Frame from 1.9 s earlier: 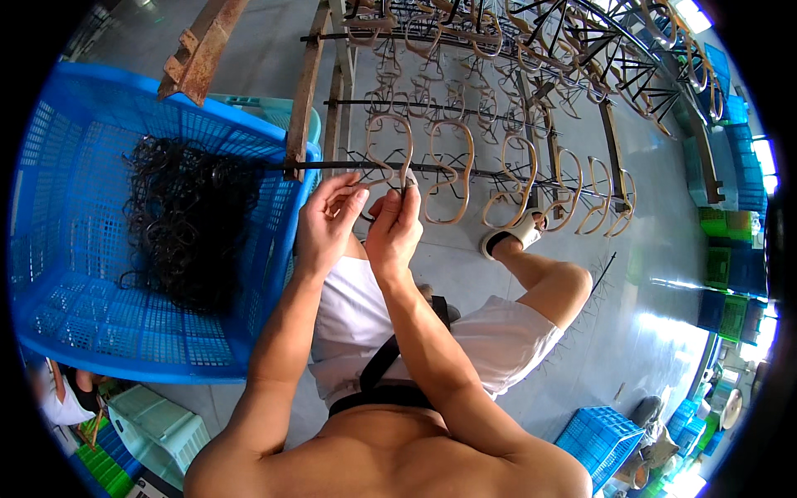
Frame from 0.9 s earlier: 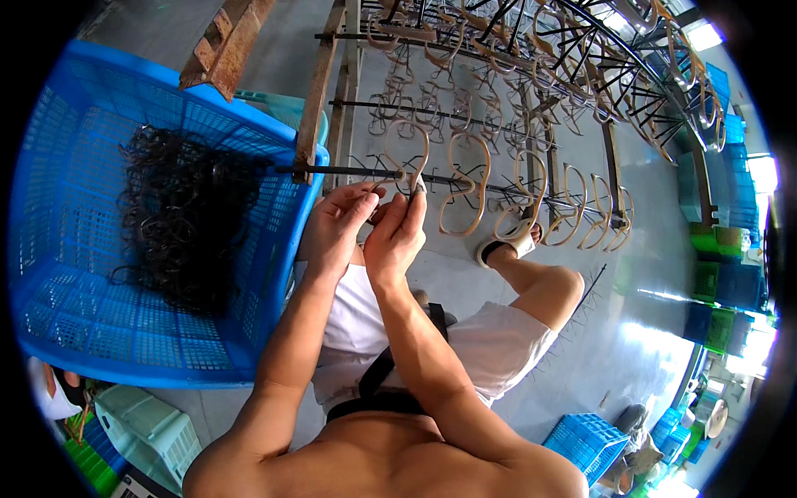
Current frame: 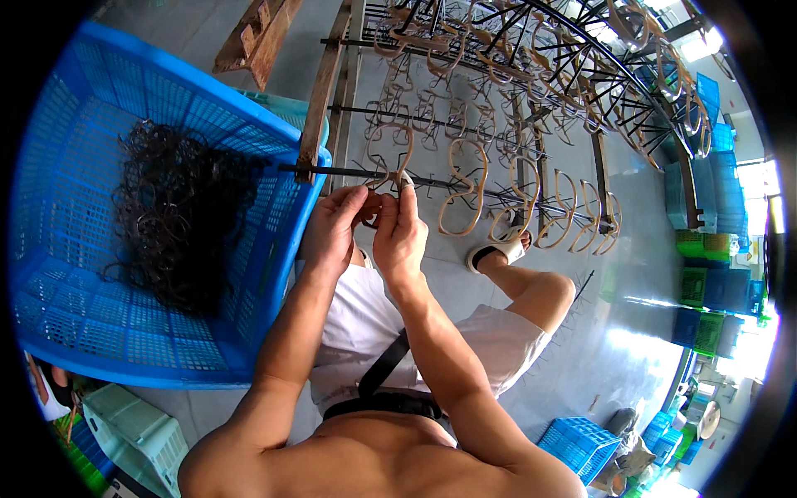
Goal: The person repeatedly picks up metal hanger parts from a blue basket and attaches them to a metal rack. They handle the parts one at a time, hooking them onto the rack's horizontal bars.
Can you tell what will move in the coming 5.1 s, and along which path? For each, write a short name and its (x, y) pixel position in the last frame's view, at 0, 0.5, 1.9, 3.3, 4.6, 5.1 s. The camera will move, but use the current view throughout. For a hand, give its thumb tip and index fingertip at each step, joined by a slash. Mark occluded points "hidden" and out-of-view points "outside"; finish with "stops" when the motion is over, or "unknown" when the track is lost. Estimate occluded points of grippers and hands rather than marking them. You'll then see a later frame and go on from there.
brown eyeglass frame: hidden hidden hidden (246, 229) (596, 214) (603, 216)
brown eyeglass frame: hidden hidden hidden (242, 253) (188, 208) (213, 202)
left hand: (360, 189)/(372, 192) (359, 181)/(370, 186) (245, 195)/(239, 193) (263, 278)/(258, 257) (193, 215)/(192, 206) (219, 214)/(218, 205)
right hand: (389, 198)/(399, 180) (386, 196)/(398, 181) (625, 267)/(629, 258) (283, 241)/(285, 221) (596, 229)/(596, 217) (601, 226)/(599, 217)

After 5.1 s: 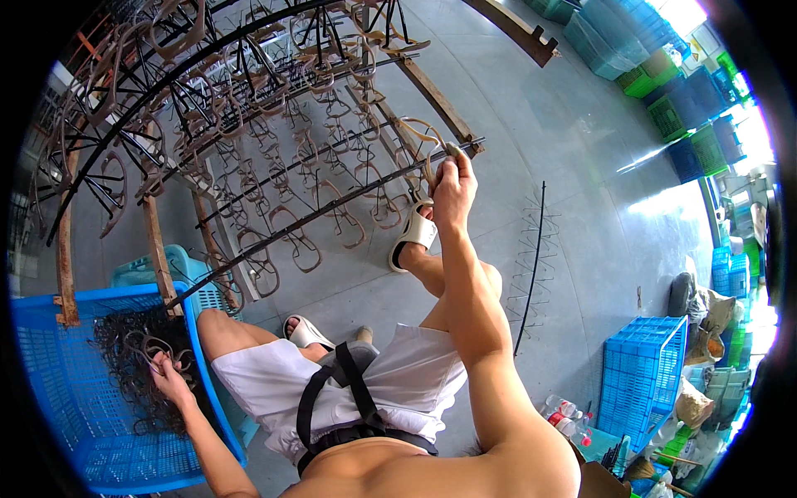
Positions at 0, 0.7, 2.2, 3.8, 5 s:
brown eyeglass frame: hidden hidden hidden (368, 193) (372, 173)
brown eyeglass frame: (156, 352) (156, 350) (162, 363) (145, 378) (174, 348)
left hand: (162, 358)/(161, 352) (167, 357)/(164, 350) (169, 370)/(164, 357) (128, 369)/(130, 366) (211, 392)/(197, 378)
right hand: (450, 159)/(442, 151) (444, 161)/(439, 151) (270, 263)/(258, 248) (398, 213)/(387, 209) (392, 188)/(386, 184)

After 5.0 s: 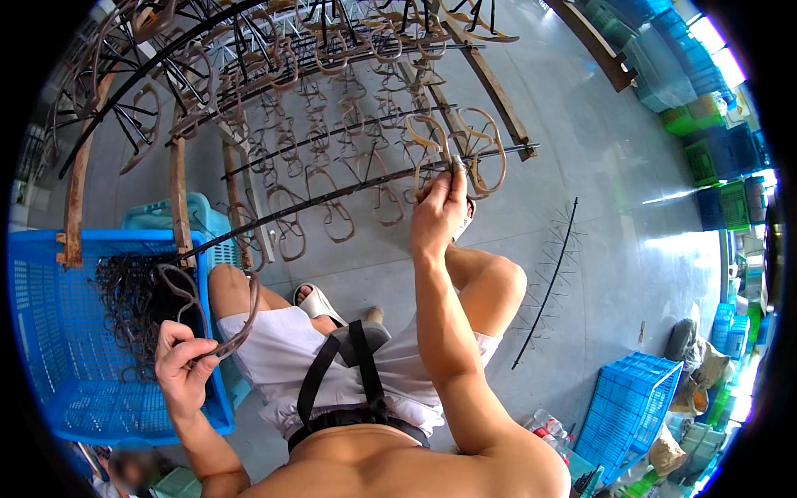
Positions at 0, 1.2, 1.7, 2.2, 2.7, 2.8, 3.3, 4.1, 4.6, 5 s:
brown eyeglass frame: (230, 317) (310, 333) (378, 168) (374, 168) (377, 168) (378, 170) (375, 169) (364, 173) stops
brown eyeglass frame: hidden (225, 271) (258, 316) (265, 314) (260, 317) (261, 317) (261, 319) (264, 320) (259, 325) (312, 247)
brown eyeglass frame: (184, 305) (228, 318) (234, 349) (229, 344) (222, 348) (222, 349) (223, 349) (228, 348) (253, 361) (250, 339)
left hand: (219, 357)/(204, 340) (267, 328)/(268, 311) (237, 359)/(226, 339) (227, 354)/(215, 338) (223, 354)/(212, 339) (224, 354)/(213, 339) (224, 356)/(213, 341) (232, 353)/(222, 342) (221, 363)/(208, 350) (256, 348)/(253, 343)
right hand: (445, 174)/(438, 168) (364, 289)/(356, 268) (404, 183)/(400, 181) (394, 181)/(386, 189) (399, 184)/(399, 171) (400, 185)/(400, 171) (398, 185)/(396, 173) (383, 190)/(378, 185) (366, 242)/(387, 218) (325, 278)/(319, 274)

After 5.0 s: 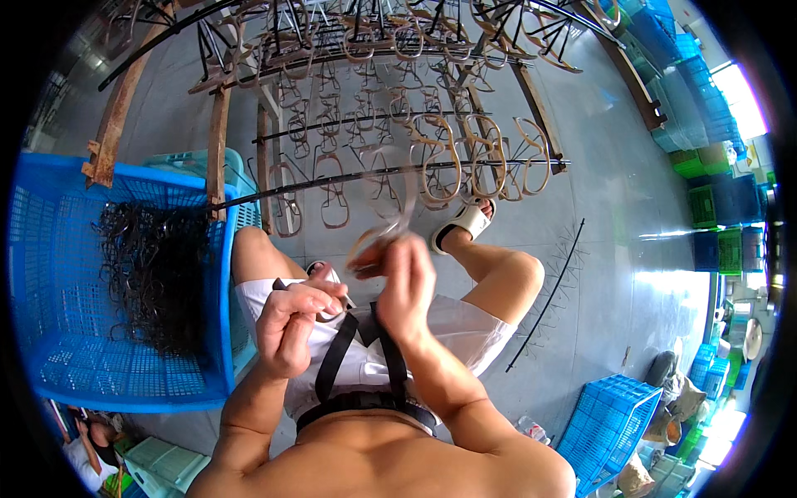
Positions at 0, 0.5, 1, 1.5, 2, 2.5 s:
brown eyeglass frame: (390, 212) (379, 169) (375, 164) (360, 166) (367, 164) (367, 164)
brown eyeglass frame: (305, 299) (291, 305) (278, 302) (273, 287) (298, 273) (346, 186)
left hand: (308, 310)/(312, 302) (272, 321)/(267, 280) (252, 293)/(261, 277) (235, 288)/(237, 281) (249, 277)/(249, 269) (219, 251)/(216, 232)
right hand: (390, 246)/(381, 243) (393, 181)/(391, 178) (388, 181)/(390, 167) (371, 183)/(376, 168) (377, 202)/(393, 182) (360, 180)/(351, 189)

